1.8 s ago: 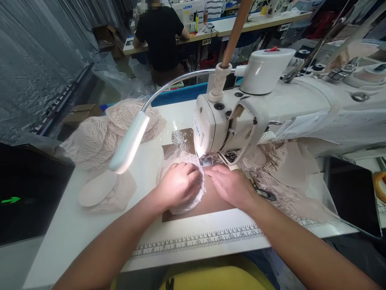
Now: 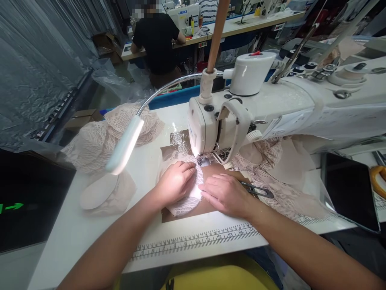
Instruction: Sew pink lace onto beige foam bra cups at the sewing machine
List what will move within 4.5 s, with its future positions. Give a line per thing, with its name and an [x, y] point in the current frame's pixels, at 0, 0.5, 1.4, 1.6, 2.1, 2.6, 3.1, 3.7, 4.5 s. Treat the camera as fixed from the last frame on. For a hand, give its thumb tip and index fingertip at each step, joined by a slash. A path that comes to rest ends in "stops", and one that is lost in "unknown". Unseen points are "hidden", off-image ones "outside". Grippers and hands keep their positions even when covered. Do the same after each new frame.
beige foam bra cup with pink lace: [183, 187] [182, 186] [182, 184] [183, 184] [182, 183] [181, 174] [179, 171] stops
left hand: [194, 178]/[199, 171] [175, 163]/[171, 164] [185, 180]/[186, 175] [185, 180]/[185, 174] [183, 178]/[184, 168] [176, 168]/[175, 157] [172, 165]/[171, 156] [172, 164]/[171, 156] [172, 174]/[174, 159]
right hand: [204, 191]/[203, 193] [204, 191]/[201, 190] [210, 184]/[207, 186] [211, 182]/[206, 184] [212, 181]/[202, 180] [209, 174]/[201, 170] [211, 175]/[201, 168] [209, 177]/[198, 173] [211, 177]/[198, 172]

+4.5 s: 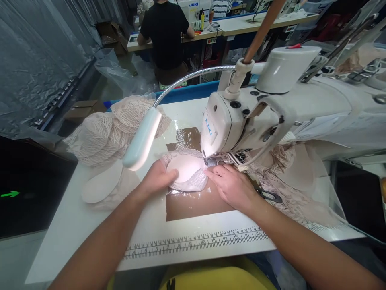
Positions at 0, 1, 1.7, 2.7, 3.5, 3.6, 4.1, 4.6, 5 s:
left hand: [179, 172]/[181, 156] [194, 176]/[188, 182] [191, 181]/[195, 181] [200, 176]/[198, 176] [203, 181]/[209, 171] [203, 182]/[208, 172] [204, 182]/[206, 171] [203, 182]/[207, 172] [201, 182]/[208, 174]
right hand: [218, 177]/[205, 172] [217, 178]/[207, 173] [209, 177]/[209, 185] [216, 179]/[204, 177] [217, 180]/[206, 178] [218, 180]/[207, 178] [218, 177]/[208, 174] [218, 178]/[206, 175] [217, 179]/[208, 179]

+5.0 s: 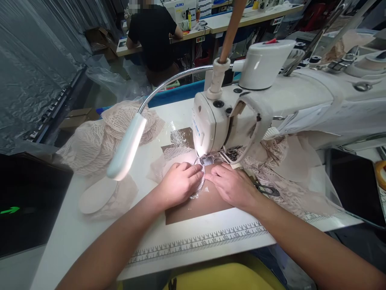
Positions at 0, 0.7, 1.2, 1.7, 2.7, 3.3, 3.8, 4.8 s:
beige foam bra cup with pink lace: [180, 165] [179, 164] [178, 162] [178, 162] [177, 160] [178, 158] [177, 158] [160, 152]
left hand: [197, 183]/[204, 174] [199, 181]/[203, 174] [198, 182]/[202, 177] [201, 186]/[204, 176] [190, 183]/[194, 180] [198, 183]/[190, 184] [198, 181]/[202, 173] [179, 164]/[178, 153]
right hand: [214, 178]/[205, 178] [217, 174]/[205, 169] [215, 179]/[202, 176] [215, 175]/[204, 171] [203, 172]/[202, 173] [206, 177]/[202, 178] [213, 178]/[202, 176] [212, 176]/[201, 170]

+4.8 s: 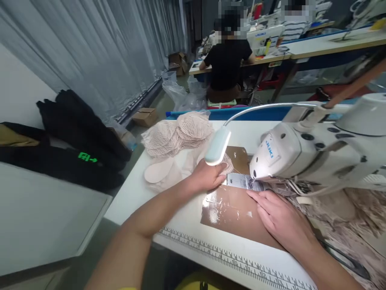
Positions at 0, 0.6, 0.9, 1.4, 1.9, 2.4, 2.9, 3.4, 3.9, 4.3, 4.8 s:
beige foam bra cup with pink lace: [160, 172] [170, 213] [241, 227] [249, 221] [242, 219] [237, 212] [232, 203] [230, 201] [230, 199] [230, 199] [230, 193]
left hand: [228, 176]/[229, 166] [163, 202]/[162, 199] [236, 211]/[243, 200] [249, 200]/[249, 199] [250, 206]/[252, 190] [246, 203]/[252, 187] [248, 200]/[252, 194] [246, 198]/[248, 190] [244, 198]/[255, 196] [245, 197]/[255, 192] [244, 195]/[254, 191]
right hand: [262, 202]/[248, 192] [262, 203]/[248, 193] [270, 208]/[260, 210] [258, 211]/[258, 219] [258, 203]/[252, 197] [258, 202]/[255, 197] [268, 202]/[255, 197] [265, 202]/[253, 197] [264, 202]/[254, 199] [264, 199]/[252, 193] [266, 201]/[253, 194]

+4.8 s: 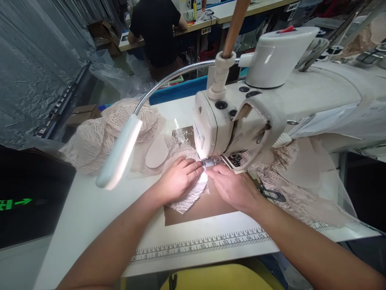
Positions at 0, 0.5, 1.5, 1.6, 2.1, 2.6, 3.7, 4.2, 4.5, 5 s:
beige foam bra cup with pink lace: [186, 181] [184, 174] [181, 170] [182, 169] [182, 169] [182, 167] stops
left hand: [198, 178]/[206, 169] [197, 176]/[201, 163] [190, 177]/[181, 186] [190, 177]/[182, 186] [199, 187]/[205, 176] [201, 185]/[205, 170] [200, 196]/[205, 191] [200, 196]/[205, 192] [200, 196]/[205, 192] [199, 181]/[205, 173]
right hand: [216, 176]/[206, 173] [215, 175]/[203, 169] [217, 178]/[204, 176] [216, 179]/[203, 175] [217, 182]/[205, 179] [216, 176]/[206, 171] [218, 199]/[205, 197] [219, 198]/[206, 198] [217, 197]/[205, 194] [217, 196]/[208, 195]

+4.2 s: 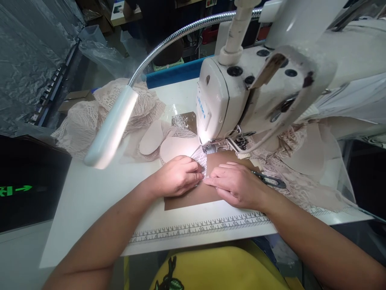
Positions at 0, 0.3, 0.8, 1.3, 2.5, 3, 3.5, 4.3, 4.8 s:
beige foam bra cup with pink lace: [182, 153] [181, 154] [182, 152] [182, 150] [177, 142] [180, 156] [188, 162] [186, 166] [189, 167]
left hand: [200, 182]/[205, 178] [200, 182]/[205, 178] [199, 167]/[206, 160] [200, 166]/[205, 155] [194, 159]/[202, 150] [197, 173]/[189, 160] [193, 175]/[193, 180] unknown
right hand: [219, 184]/[206, 184] [217, 183]/[205, 181] [217, 182]/[208, 181] [219, 176]/[206, 173] [219, 163]/[205, 157] [219, 162]/[207, 157] [219, 165]/[206, 162] [212, 184]/[213, 188] [222, 187]/[211, 182]

